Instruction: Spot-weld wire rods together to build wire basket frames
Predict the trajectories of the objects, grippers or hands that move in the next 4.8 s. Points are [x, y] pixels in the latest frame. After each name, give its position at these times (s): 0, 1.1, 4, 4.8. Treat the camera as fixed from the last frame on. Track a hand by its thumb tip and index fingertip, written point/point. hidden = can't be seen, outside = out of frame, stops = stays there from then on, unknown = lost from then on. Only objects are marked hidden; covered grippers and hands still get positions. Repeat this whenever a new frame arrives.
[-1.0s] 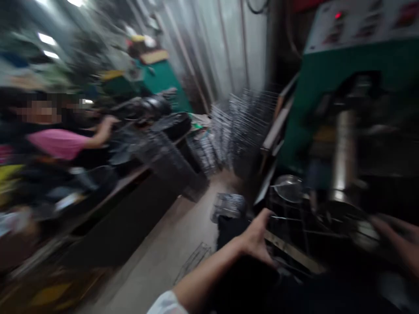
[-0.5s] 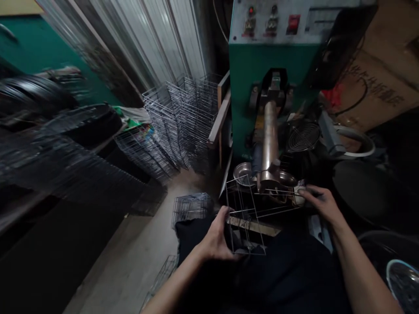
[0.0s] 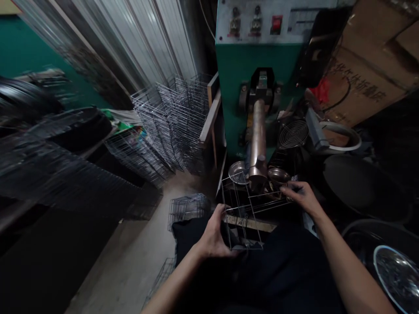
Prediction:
left hand: [239, 248]/[228, 205] [244, 238]/[233, 199] [233, 245]/[229, 207] [237, 241]/[232, 201]

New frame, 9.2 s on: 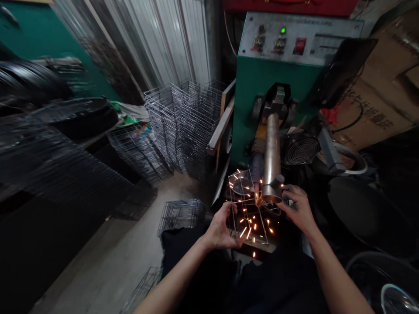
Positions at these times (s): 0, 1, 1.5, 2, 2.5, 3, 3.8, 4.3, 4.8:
wire basket frame with arched back: [254, 210] [257, 269] [251, 309] outside outside outside outside [265, 313] [267, 305]
left hand: [242, 238]/[236, 209] outside/[220, 266] unknown
right hand: [274, 199]/[281, 203] [314, 233]/[310, 225] [281, 228]/[274, 224] [279, 227]/[271, 223] [275, 219]/[268, 217] [273, 212]/[270, 214] [273, 213]/[266, 212] stops

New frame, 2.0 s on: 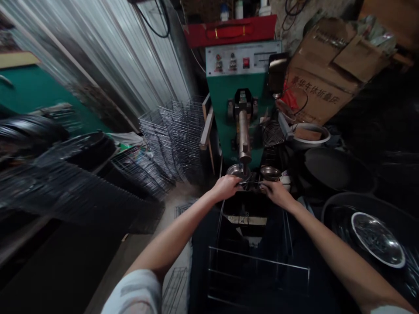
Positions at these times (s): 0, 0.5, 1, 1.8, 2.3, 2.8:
wire basket frame with arched back: [257, 246] [257, 249] [261, 241] [260, 240] [261, 238] [262, 234]
left hand: [238, 186]/[240, 183] [234, 181]/[233, 186] [233, 180]/[233, 184] [231, 181]/[233, 185] stops
right hand: [263, 187]/[258, 187] [258, 182]/[254, 183] [256, 178]/[255, 181] stops

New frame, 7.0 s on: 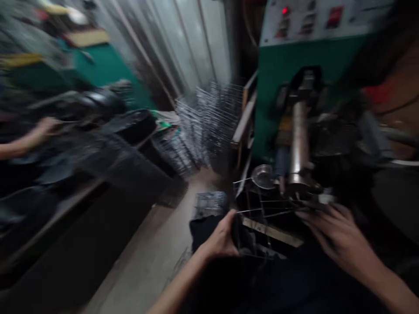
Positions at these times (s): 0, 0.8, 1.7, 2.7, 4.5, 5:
wire basket frame with arched back: [268, 216] [268, 219] [262, 214] [260, 202] [261, 229] [270, 208]
left hand: [248, 256]/[243, 213] [248, 255]/[241, 216] [245, 248]/[238, 213] [243, 229]/[238, 201] [240, 294]/[238, 214] [249, 263]/[247, 190]
right hand: [314, 226]/[301, 217] [304, 215]/[290, 208] [300, 208]/[287, 203] [299, 194]/[291, 195] unknown

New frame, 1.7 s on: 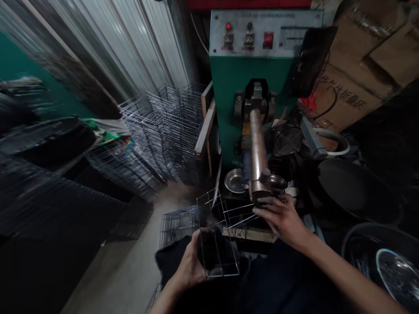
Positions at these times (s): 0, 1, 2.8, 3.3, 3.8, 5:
wire basket frame with arched back: [232, 227] [229, 214] [229, 250] [234, 226] [242, 211] [220, 221]
left hand: [219, 270]/[208, 231] [214, 250]/[206, 218] outside/[203, 238] [217, 303]/[209, 210] [218, 289]/[203, 207] outside/[176, 223]
right hand: [265, 212]/[253, 211] [262, 198]/[256, 200] unknown

